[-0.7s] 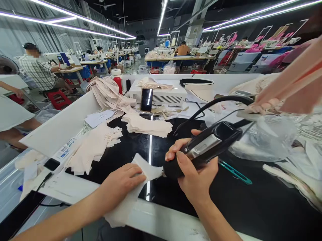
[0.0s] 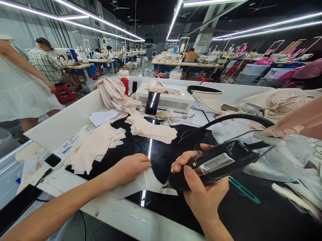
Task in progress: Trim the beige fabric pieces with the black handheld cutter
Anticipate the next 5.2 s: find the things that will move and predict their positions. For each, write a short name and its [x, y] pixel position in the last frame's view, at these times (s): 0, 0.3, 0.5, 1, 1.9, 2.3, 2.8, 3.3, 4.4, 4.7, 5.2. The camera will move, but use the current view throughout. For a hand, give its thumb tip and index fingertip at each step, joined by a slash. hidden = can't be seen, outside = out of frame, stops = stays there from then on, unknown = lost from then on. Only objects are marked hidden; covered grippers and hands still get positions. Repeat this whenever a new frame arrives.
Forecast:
black handheld cutter: [214, 165] [226, 170] [224, 168] [190, 137] [189, 143] [199, 146] [189, 149] [187, 148] [228, 184] [233, 187] [226, 178]
beige fabric piece: [138, 185] [138, 186] [137, 187] [137, 188] [136, 188] [138, 187] [137, 185] [135, 185] [129, 179] [128, 180] [128, 182]
left hand: [142, 165]/[150, 168] [140, 167]/[148, 169] [141, 168]/[149, 169] [142, 168]/[150, 170] [141, 167]/[148, 171] [146, 171]/[150, 172] [145, 176]/[150, 177] [141, 177]/[149, 179] [146, 191]/[156, 196] [146, 193]/[154, 198] [148, 197]/[155, 200]
right hand: [182, 161]/[201, 147] [186, 165]/[203, 150] [186, 163]/[202, 148] [166, 136]/[181, 128] [165, 140]/[182, 130] [174, 143]/[193, 132] [167, 145]/[184, 142] [166, 145]/[180, 143] [189, 179]/[210, 163] [195, 182]/[212, 164] [188, 174]/[207, 157]

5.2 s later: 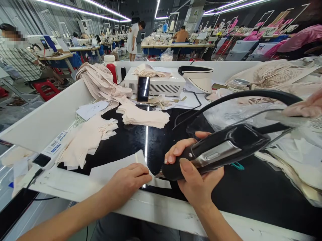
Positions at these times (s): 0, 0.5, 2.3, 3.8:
black handheld cutter: [215, 152] [208, 147] [250, 127] hidden
beige fabric piece: [126, 170] [127, 171] [138, 153] hidden
left hand: [145, 180]/[153, 182] [146, 181]/[153, 181] [144, 124]/[147, 123] [112, 113]/[110, 112]
right hand: [179, 153]/[196, 135] [174, 148]/[191, 132] [138, 162]/[136, 156] [155, 120]/[153, 118]

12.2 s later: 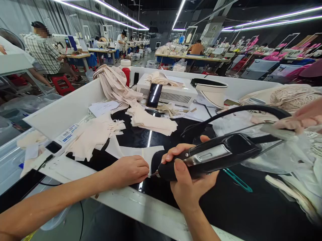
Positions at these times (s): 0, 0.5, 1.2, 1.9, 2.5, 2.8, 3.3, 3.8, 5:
black handheld cutter: [209, 157] [206, 157] [205, 157] [205, 156] [204, 154] [204, 154] [204, 153] [202, 160] [221, 148]
beige fabric piece: [137, 155] [137, 153] [137, 154] [136, 155] [136, 154] [136, 154] [136, 154] [136, 156] [126, 164]
left hand: [148, 174]/[146, 176] [150, 171]/[147, 173] [146, 170]/[149, 176] [144, 171]/[149, 178] [144, 171]/[149, 178] [144, 171]/[149, 178] [144, 171]/[149, 177] [143, 172]/[148, 179] [157, 177]/[162, 170]
right hand: [173, 153]/[203, 137] [170, 154]/[198, 138] [172, 154]/[198, 139] [171, 153]/[197, 139] [171, 151]/[196, 138] [170, 150]/[196, 138] [170, 149]/[196, 138] [167, 157]/[192, 143] [187, 144]/[209, 142]

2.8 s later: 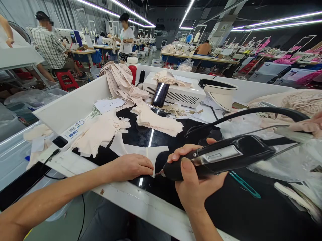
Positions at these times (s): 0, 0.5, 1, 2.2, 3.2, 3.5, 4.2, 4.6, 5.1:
black handheld cutter: [217, 158] [217, 157] [216, 164] [235, 152] [234, 151] [234, 151] [235, 156] [238, 155] [220, 146]
beige fabric piece: [140, 153] [140, 153] [141, 155] [130, 162] [130, 162] [130, 162] [131, 163] stops
left hand: [148, 170]/[153, 178] [148, 170]/[153, 177] [147, 172]/[153, 179] [161, 178]/[166, 170] [160, 176]/[165, 168] [160, 176]/[165, 168] [156, 170]/[163, 173] [156, 170]/[159, 172] [156, 170]/[161, 171]
right hand: [180, 152]/[209, 141] [180, 151]/[209, 141] [177, 159]/[205, 146] [197, 146]/[222, 146] [197, 144]/[220, 144] [200, 145]/[223, 146] [198, 149]/[225, 150] [197, 149]/[223, 148] [188, 140]/[213, 135]

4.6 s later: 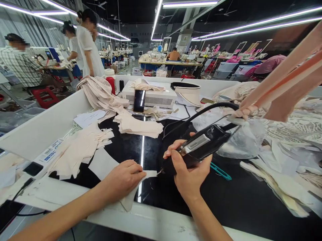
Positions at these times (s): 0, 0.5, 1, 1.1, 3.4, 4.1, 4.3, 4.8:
black handheld cutter: [198, 147] [185, 141] [192, 142] [193, 143] [195, 156] [198, 159] [194, 149] [184, 146]
beige fabric piece: [118, 174] [119, 174] [119, 174] [119, 174] [121, 168] [120, 174] stops
left hand: [142, 176]/[146, 176] [143, 176]/[148, 176] [143, 176]/[148, 176] [143, 176]/[148, 176] [138, 176]/[139, 179] [151, 201]/[148, 180] stops
right hand: [169, 147]/[188, 142] [161, 141]/[179, 132] [167, 141]/[184, 132] [167, 141]/[184, 133] [166, 152]/[190, 143] [166, 157]/[191, 145] [163, 149]/[186, 137] [158, 146]/[177, 135]

